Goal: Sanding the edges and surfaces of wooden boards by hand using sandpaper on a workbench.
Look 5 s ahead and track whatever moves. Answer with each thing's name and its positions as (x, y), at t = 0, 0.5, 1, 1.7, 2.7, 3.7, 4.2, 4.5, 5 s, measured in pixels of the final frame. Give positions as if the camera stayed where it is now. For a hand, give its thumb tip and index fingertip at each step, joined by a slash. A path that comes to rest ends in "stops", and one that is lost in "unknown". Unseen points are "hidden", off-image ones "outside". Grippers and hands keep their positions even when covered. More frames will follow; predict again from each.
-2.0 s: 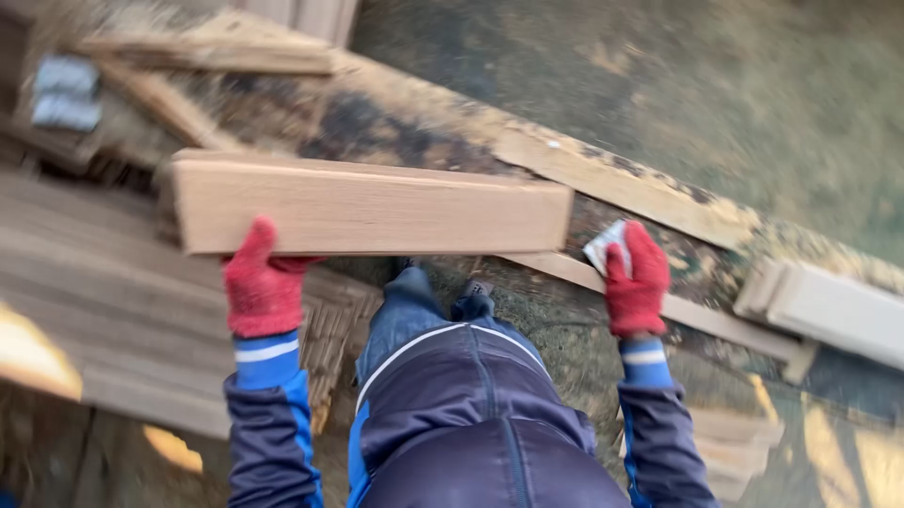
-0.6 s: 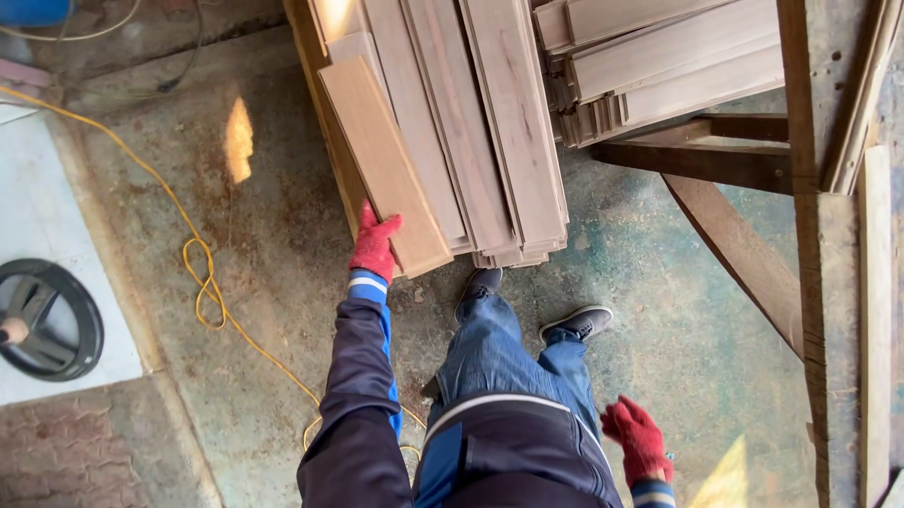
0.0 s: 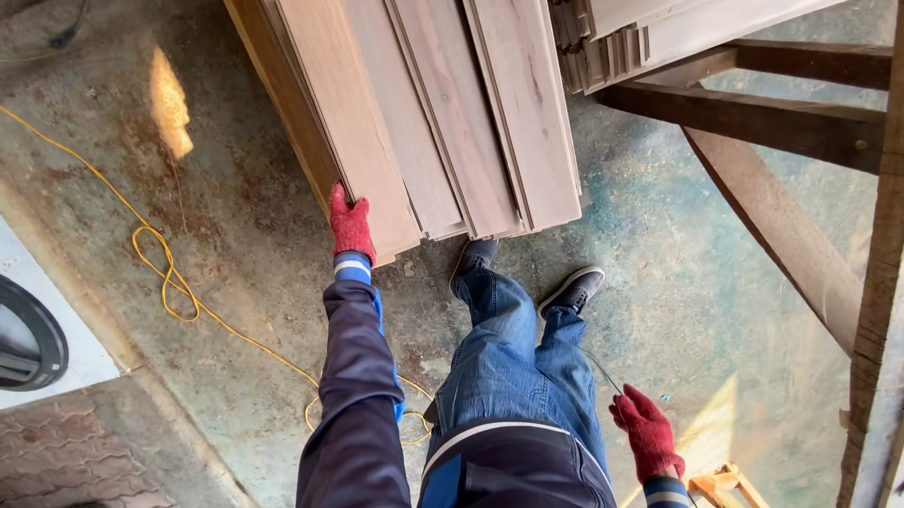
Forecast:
tan wooden board: (346, 120) (312, 111) (333, 108) hidden hidden (665, 190) stops
left hand: (362, 201)/(340, 183) (341, 202)/(323, 186) (346, 201)/(324, 177) unknown
right hand: (622, 400)/(624, 388) (598, 412)/(601, 403) (596, 399)/(598, 387) (738, 437)/(738, 429) (793, 487)/(775, 489) (881, 434)/outside (854, 412)/(884, 406) outside outside

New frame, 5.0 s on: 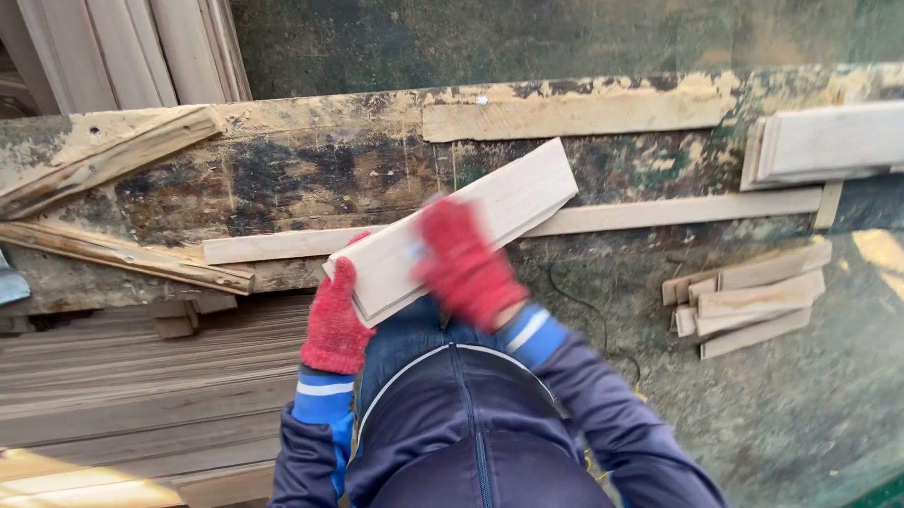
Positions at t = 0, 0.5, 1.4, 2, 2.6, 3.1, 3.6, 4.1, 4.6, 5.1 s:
pale wooden board: (455, 230) (476, 253) (520, 338) (560, 413) (501, 297) (503, 319) (482, 318) (492, 316) (496, 320) (499, 320)
folded pale blue sandpaper: (431, 226) (464, 212) (471, 234) (546, 234) (412, 261) (458, 261) (541, 246) (494, 264) (512, 247) (528, 243)
left hand: (341, 252)/(354, 236) (329, 258)/(359, 229) (325, 286)/(355, 242) (380, 303)/(386, 254) (327, 282)/(353, 253) (325, 280)/(362, 237) (321, 277)/(356, 241) (321, 273)/(361, 234) stops
right hand: (418, 273)/(426, 219) (439, 251)/(451, 197) (441, 284)/(451, 217) (497, 280)/(518, 223) (409, 328)/(404, 254) (439, 327)/(442, 256) (495, 290)/(513, 237) (467, 327)/(476, 257) (493, 269)/(497, 239) (502, 262)/(501, 241)

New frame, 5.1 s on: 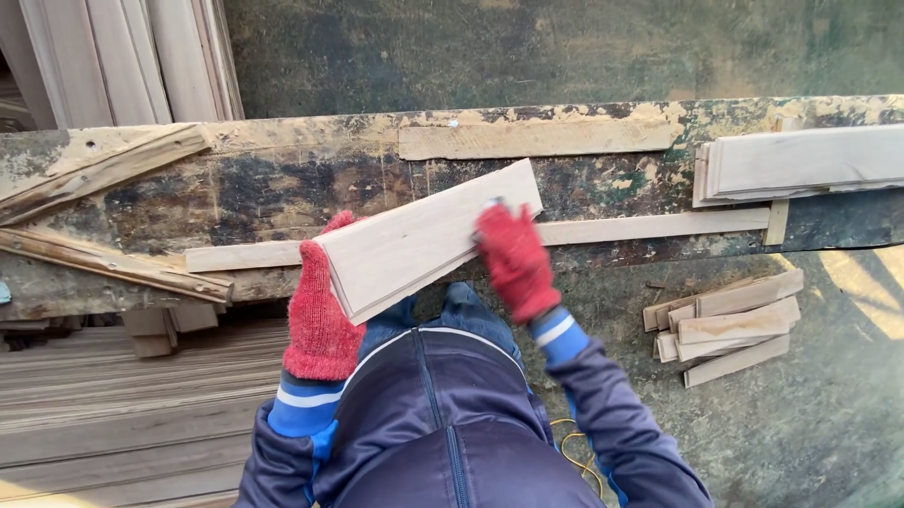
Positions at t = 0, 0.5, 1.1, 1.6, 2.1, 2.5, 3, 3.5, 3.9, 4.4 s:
folded pale blue sandpaper: (492, 216) (505, 215) (522, 202) (501, 208) (512, 179) (538, 168) (522, 179) (530, 166) (531, 188) (531, 206)
left hand: (295, 242)/(337, 214) (296, 243)/(342, 211) (298, 247)/(342, 213) (295, 245)/(338, 210) (300, 247)/(338, 212) (303, 246)/(341, 209) (283, 259)/(322, 219) (286, 262)/(329, 222) (278, 265)/(320, 225) (279, 257)/(323, 218)
right hand: (473, 243)/(471, 222) (477, 239)/(478, 218) (497, 215)/(494, 198) (478, 234)/(483, 209) (469, 214)/(487, 173) (498, 189)/(516, 154) (467, 210)/(494, 170) (484, 190)/(504, 152) (469, 219)/(492, 176) (486, 246)/(501, 206)

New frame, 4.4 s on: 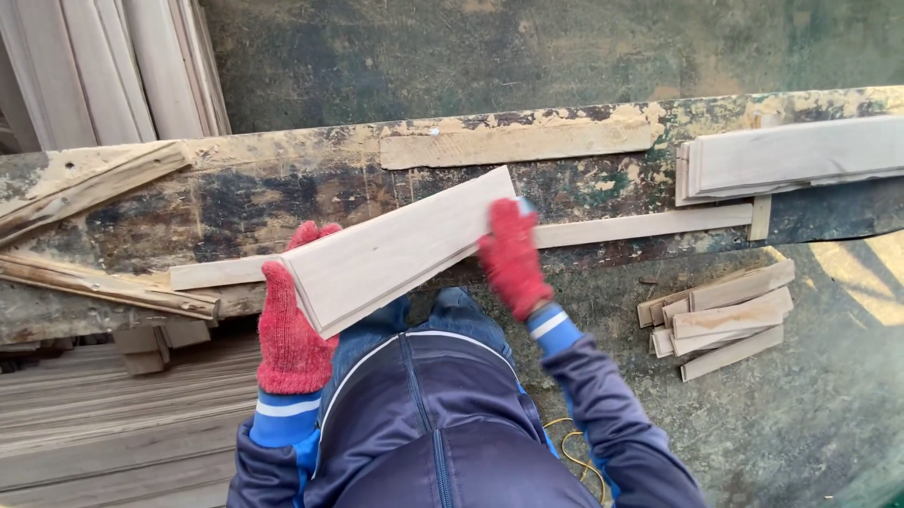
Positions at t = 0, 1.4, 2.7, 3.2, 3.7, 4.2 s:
pale wooden board: (404, 248) (444, 141) (439, 219) (446, 212) (446, 194) (454, 193)
folded pale blue sandpaper: (517, 212) (634, 329) (506, 203) (556, 184) (521, 164) (424, 192)
left hand: (263, 273)/(308, 232) (453, 180)/(432, 165) (380, 248)/(363, 214) (387, 239)/(368, 206) stops
right hand: (474, 253)/(487, 212) (643, 329)/(658, 324) (462, 237)/(466, 203) (517, 205)/(528, 177) (457, 205)/(463, 172) (411, 220)/(406, 188)

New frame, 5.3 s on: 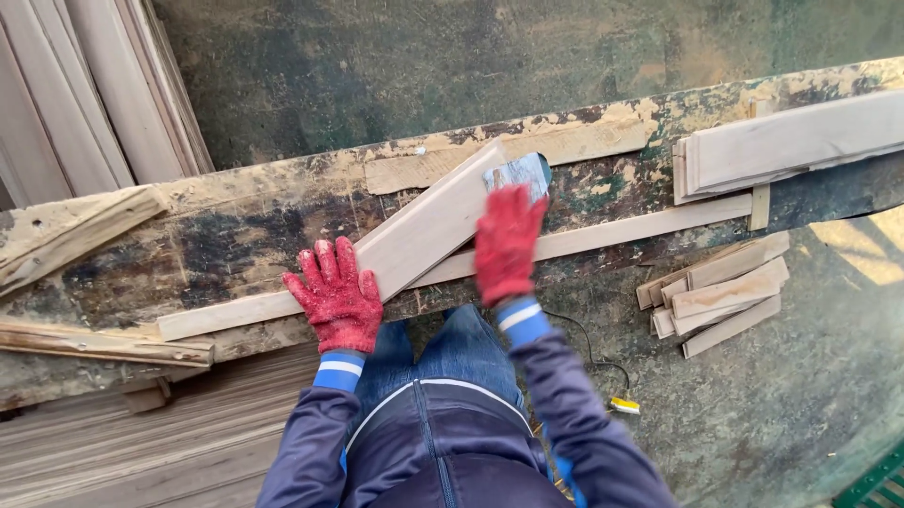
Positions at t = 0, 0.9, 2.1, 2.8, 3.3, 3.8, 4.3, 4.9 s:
pale wooden board: (431, 229) (427, 226) (433, 231) (431, 227) (430, 239) (420, 241) (403, 248) (391, 266)
folded pale blue sandpaper: (517, 179) (465, 201) (453, 263) (417, 270) (410, 267) (391, 247) (396, 250) (358, 297)
left hand: (370, 273)/(343, 241) (371, 271)/(344, 239) (377, 273)/(352, 237) (376, 276)/(353, 240) (371, 277)/(352, 241) (367, 278)/(348, 244) (351, 285)/(322, 248) (329, 333)/(318, 324)
right hand: (472, 227)/(478, 193) (460, 234)/(444, 196) (454, 263)/(443, 236) (417, 277)/(412, 248) (402, 284)/(388, 250) (390, 273)/(372, 242) (400, 289)/(374, 264) (374, 316)/(345, 323)

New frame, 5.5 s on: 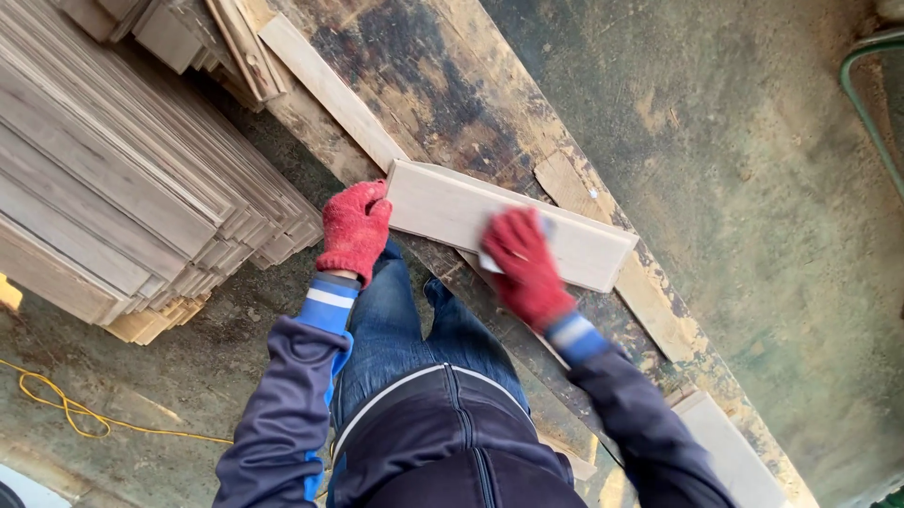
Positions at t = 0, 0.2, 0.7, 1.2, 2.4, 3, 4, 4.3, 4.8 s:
pale wooden board: (506, 226) (516, 231) (530, 269) (555, 289) (551, 318) (563, 265) (541, 275) (549, 279) (570, 292)
folded pale blue sandpaper: (511, 240) (449, 205) (545, 267) (503, 281) (538, 364) (591, 329) (636, 281) (645, 261) (566, 303)
left hand: (386, 204)/(387, 191) (389, 200)/(392, 188) (450, 255)/(432, 230) (476, 282)/(470, 255) (490, 261)/(505, 230) (482, 263)/(468, 247) (465, 281)/(454, 271) (477, 303)/(463, 262) (489, 327)/(484, 267)
right hand: (482, 260)/(480, 238) (427, 242)/(421, 213) (509, 268)/(528, 247) (465, 270)/(498, 255) (499, 370)/(506, 350) (574, 338)/(606, 314) (596, 293)/(626, 261) (628, 270)/(643, 255) (518, 314)/(552, 279)

